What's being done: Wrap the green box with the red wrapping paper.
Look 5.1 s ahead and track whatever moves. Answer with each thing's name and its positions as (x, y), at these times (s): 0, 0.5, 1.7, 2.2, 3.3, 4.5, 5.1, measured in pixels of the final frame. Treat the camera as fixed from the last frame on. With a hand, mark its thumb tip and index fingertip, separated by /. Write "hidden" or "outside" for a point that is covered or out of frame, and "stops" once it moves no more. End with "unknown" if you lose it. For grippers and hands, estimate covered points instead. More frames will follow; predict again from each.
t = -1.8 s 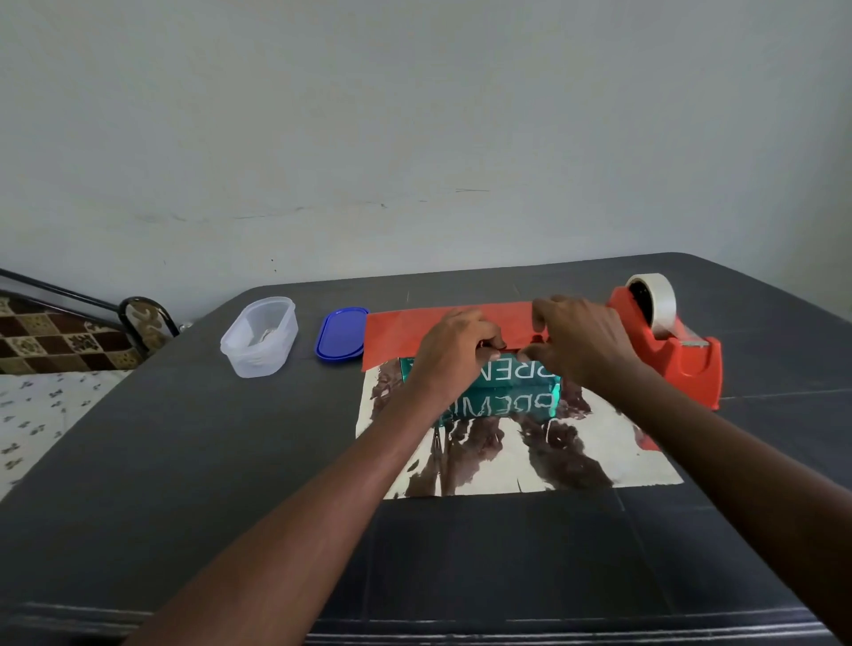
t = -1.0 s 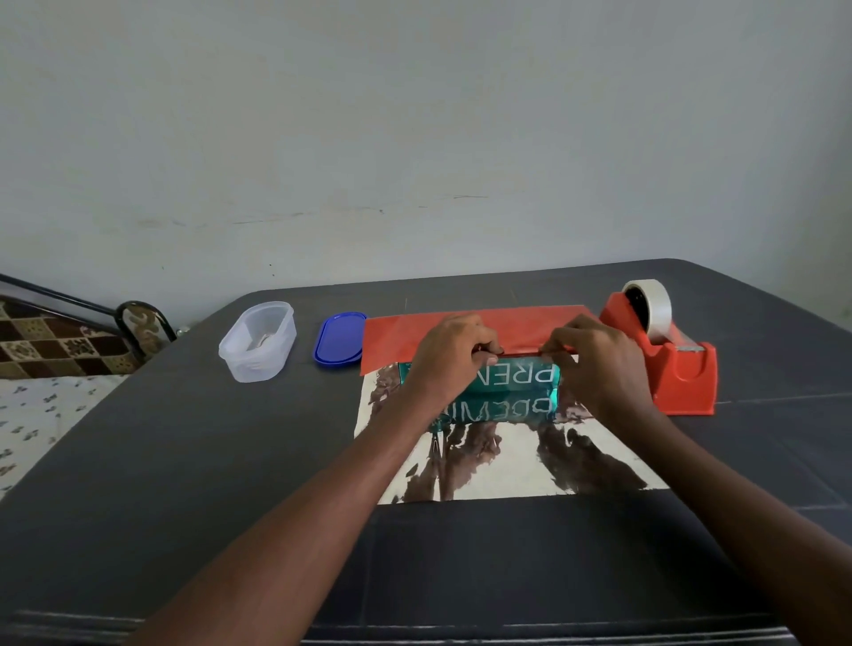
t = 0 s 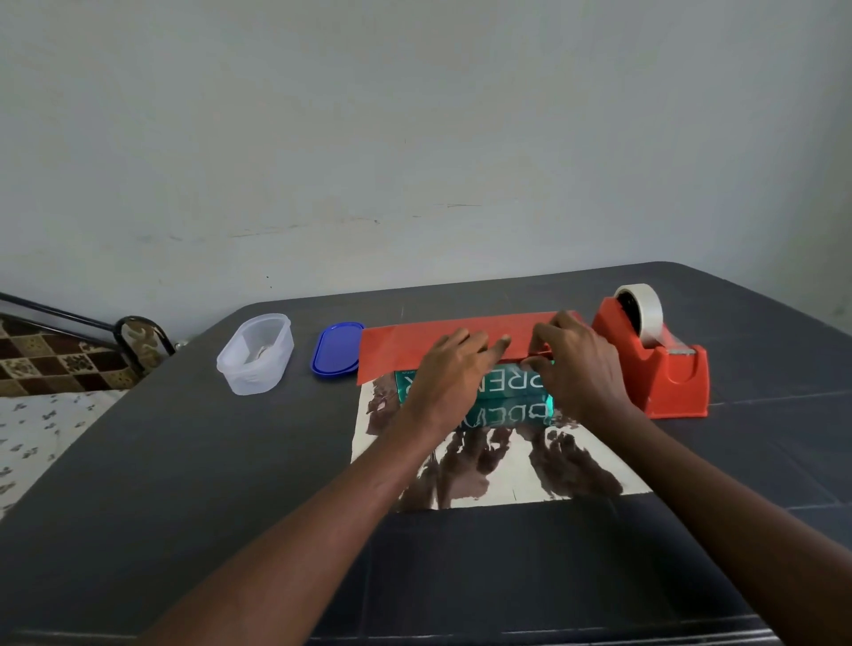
red wrapping paper: (513, 338) (509, 340) (488, 345) (488, 345) (497, 341) (454, 358) (446, 347)
piece of clear tape: hidden hidden hidden (684, 364) (520, 333) (425, 367) (428, 367)
left hand: (488, 363)/(502, 335) (511, 361)/(507, 330) (655, 408)/(643, 289) (650, 407)/(640, 291) (497, 362)/(485, 321) (413, 367)/(418, 362) (412, 367)/(414, 366)
right hand: (526, 359)/(536, 350) (585, 341)/(581, 334) (693, 361)/(694, 365) (691, 370)/(680, 381) (523, 331)/(534, 345) (439, 351)/(437, 356) (439, 362)/(468, 354)

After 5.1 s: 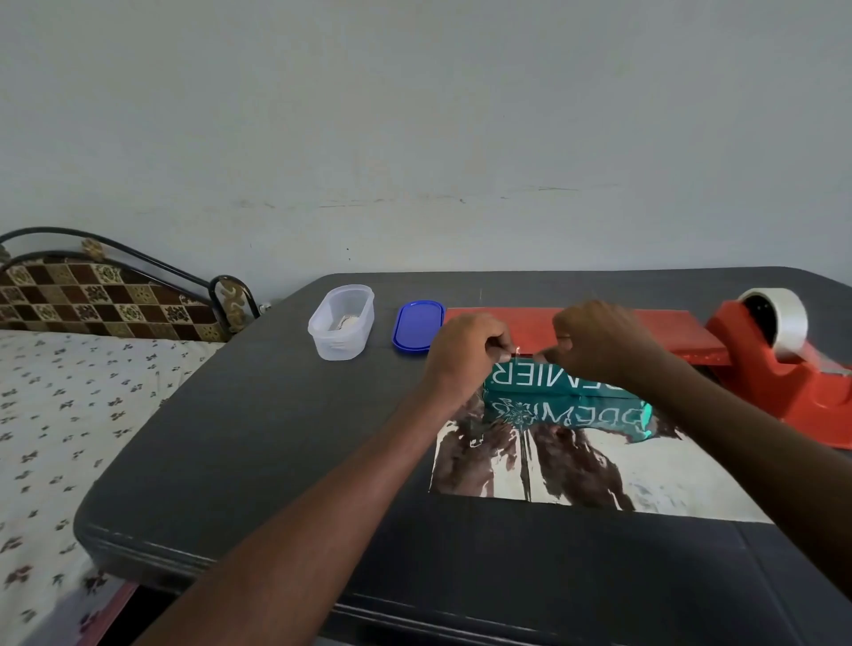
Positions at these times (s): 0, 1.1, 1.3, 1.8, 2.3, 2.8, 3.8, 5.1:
red wrapping paper: (541, 336) (553, 330) (550, 330) (556, 330) (560, 332) (585, 334) (576, 332) (547, 386)
left hand: (504, 352)/(508, 351) (515, 355)/(518, 342) (516, 348)/(539, 338) (502, 346)/(544, 328) (509, 358)/(509, 350) (575, 306)/(558, 293) (537, 352)/(523, 327) (506, 302)/(490, 313)
right hand: (535, 350)/(567, 345) (548, 358)/(546, 352) (549, 360)/(548, 352) (554, 361)/(555, 356) (569, 361)/(561, 357) (586, 384)/(581, 383) (577, 382)/(571, 383) (562, 345)/(555, 348)

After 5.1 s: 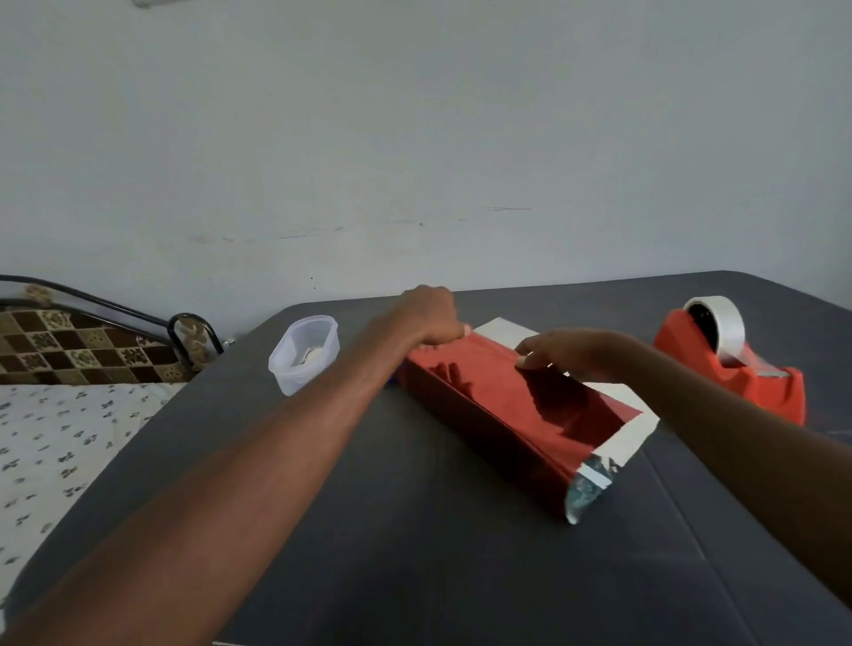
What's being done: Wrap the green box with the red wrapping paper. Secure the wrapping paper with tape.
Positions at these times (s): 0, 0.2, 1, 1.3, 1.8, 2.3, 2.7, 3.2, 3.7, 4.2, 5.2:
red wrapping paper: (513, 406) (528, 413) (527, 420) (529, 422) (536, 426) (538, 426) (535, 412) (529, 436) (540, 410) (534, 399) (537, 396)
left hand: (465, 326)/(450, 337) (498, 342)/(482, 351) (492, 370)/(462, 393) (490, 365)/(460, 389) (473, 372)/(471, 351) (475, 363)/(472, 348) (478, 339)/(475, 324) (478, 415)/(500, 404) (503, 436)/(508, 379) (504, 419)/(507, 369) (543, 414)/(520, 355)
right hand: (522, 364)/(517, 367) (527, 378)/(512, 383) (540, 371)/(555, 392) (543, 373)/(560, 390) (476, 426)/(496, 398) (479, 429)/(495, 394) (482, 425)/(507, 400) (559, 404)/(554, 361) (579, 443)/(586, 404) (552, 407)/(542, 355) (564, 417)/(551, 374)

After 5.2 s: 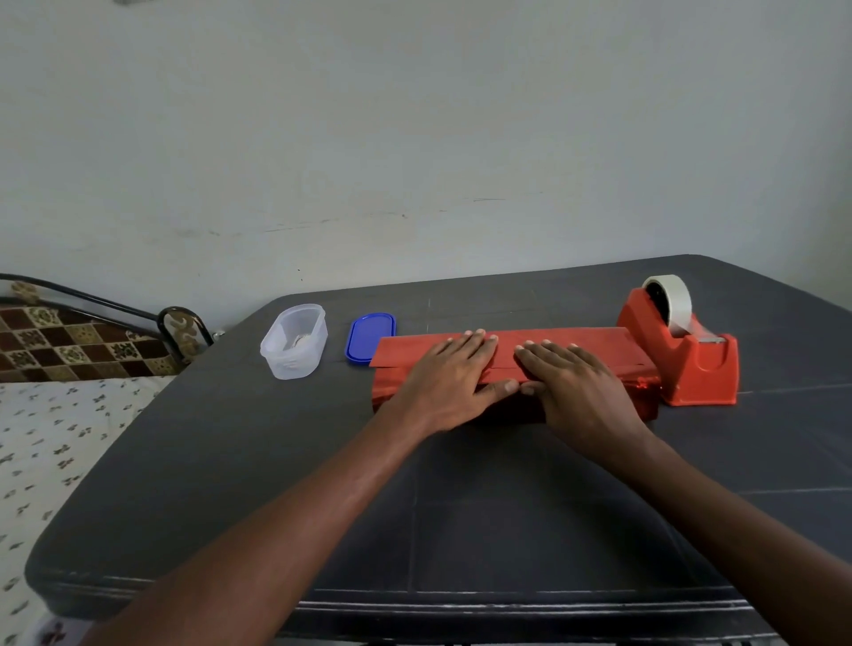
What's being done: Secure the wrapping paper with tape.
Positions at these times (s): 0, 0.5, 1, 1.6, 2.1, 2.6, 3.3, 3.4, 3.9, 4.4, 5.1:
red wrapping paper: (509, 368) (512, 367) (516, 368) (523, 361) (530, 357) (533, 362) (533, 360) (525, 363) (518, 365) stops
piece of clear tape: hidden hidden hidden hidden hidden (716, 354) (596, 330) (549, 335) (527, 347) (520, 357) hidden
left hand: (513, 382)/(494, 332) (516, 379)/(502, 331) (516, 384)/(502, 334) (526, 376)/(508, 330) (529, 375)/(512, 327) (531, 375)/(510, 327) (529, 373)/(514, 327) (522, 374)/(509, 329) stops
right hand: (533, 386)/(521, 348) (533, 378)/(516, 333) (539, 380)/(539, 355) (731, 325)/(732, 324) (703, 334)/(716, 331) (710, 351)/(716, 369) (595, 328)/(606, 343) (551, 331)/(566, 346) (532, 337)/(543, 344) (536, 349)/(545, 346) (545, 369)/(526, 346)

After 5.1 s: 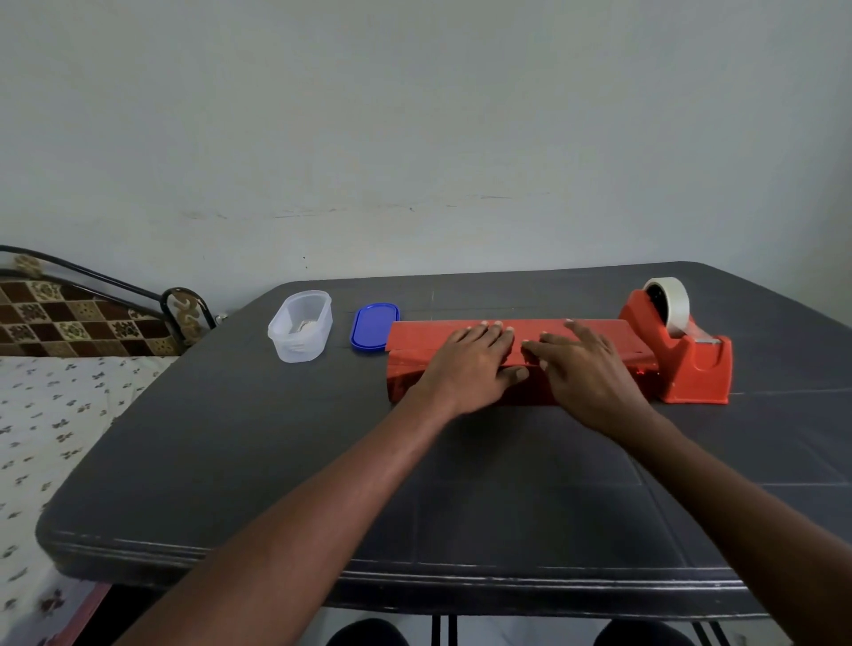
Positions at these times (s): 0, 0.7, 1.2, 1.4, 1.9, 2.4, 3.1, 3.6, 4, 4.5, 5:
red wrapping paper: (519, 354) (521, 353) (523, 353) (523, 352) (535, 348) (535, 348) (535, 348) (535, 348) (535, 348) (535, 348) (524, 351)
piece of clear tape: hidden hidden hidden hidden hidden hidden hidden (715, 364) (725, 384) (642, 304) (558, 335)
left hand: (525, 366)/(510, 323) (527, 384)/(509, 321) (522, 386)/(511, 320) (520, 386)/(510, 321) (553, 356)/(524, 304) (693, 370)/(671, 277) (681, 380)/(673, 279) (677, 382)/(674, 283) (684, 362)/(665, 280) (553, 342)/(542, 326) (551, 373)/(537, 326)
right hand: (547, 361)/(529, 339) (549, 361)/(531, 338) (545, 352)/(536, 329) (552, 353)/(536, 338) (702, 312)/(705, 330) (703, 335)/(715, 330) (721, 368)/(718, 376) (718, 374)/(709, 382) (719, 380)/(711, 390) (635, 302)/(649, 325) (550, 336)/(579, 337)

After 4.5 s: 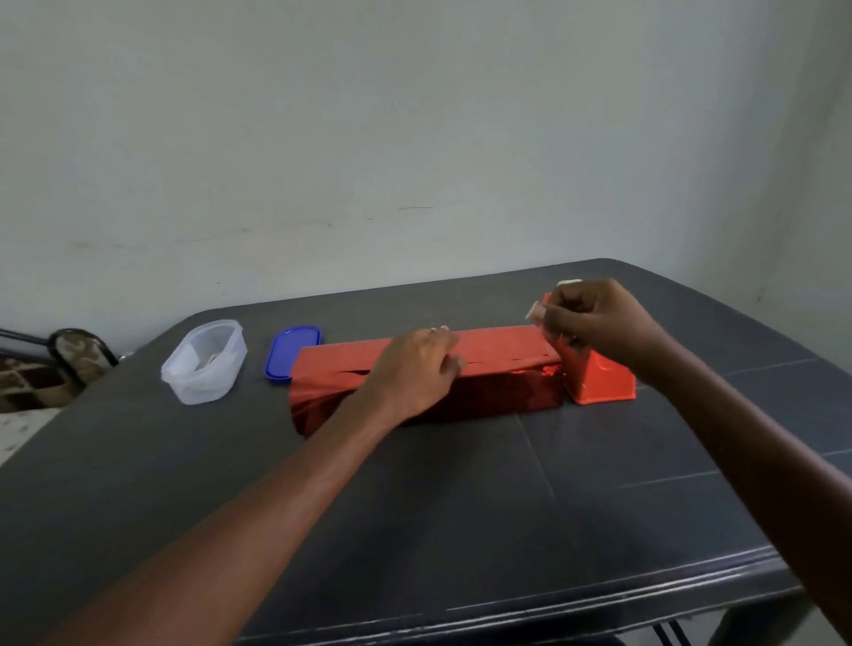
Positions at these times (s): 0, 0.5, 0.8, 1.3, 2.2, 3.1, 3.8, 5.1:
red wrapping paper: (433, 370) (421, 374) (424, 373) (426, 374) (440, 373) (440, 371) (412, 374) (412, 374)
piece of clear tape: (535, 313) (464, 349) (467, 363) (478, 364) (462, 367) (461, 365) hidden hidden
left hand: (460, 357)/(452, 340) (462, 389)/(446, 341) (462, 390)/(447, 341) (463, 393)/(446, 340) (457, 396)/(445, 338) (455, 399)/(444, 339) (557, 362)/(535, 298) (586, 379)/(576, 282)
right hand: (530, 311)/(546, 332) (459, 350)/(486, 349) (461, 363)/(497, 357) (502, 340)/(515, 332) (484, 380)/(472, 357) (477, 381)/(467, 358) (620, 323)/(622, 330) (619, 368)/(611, 378)

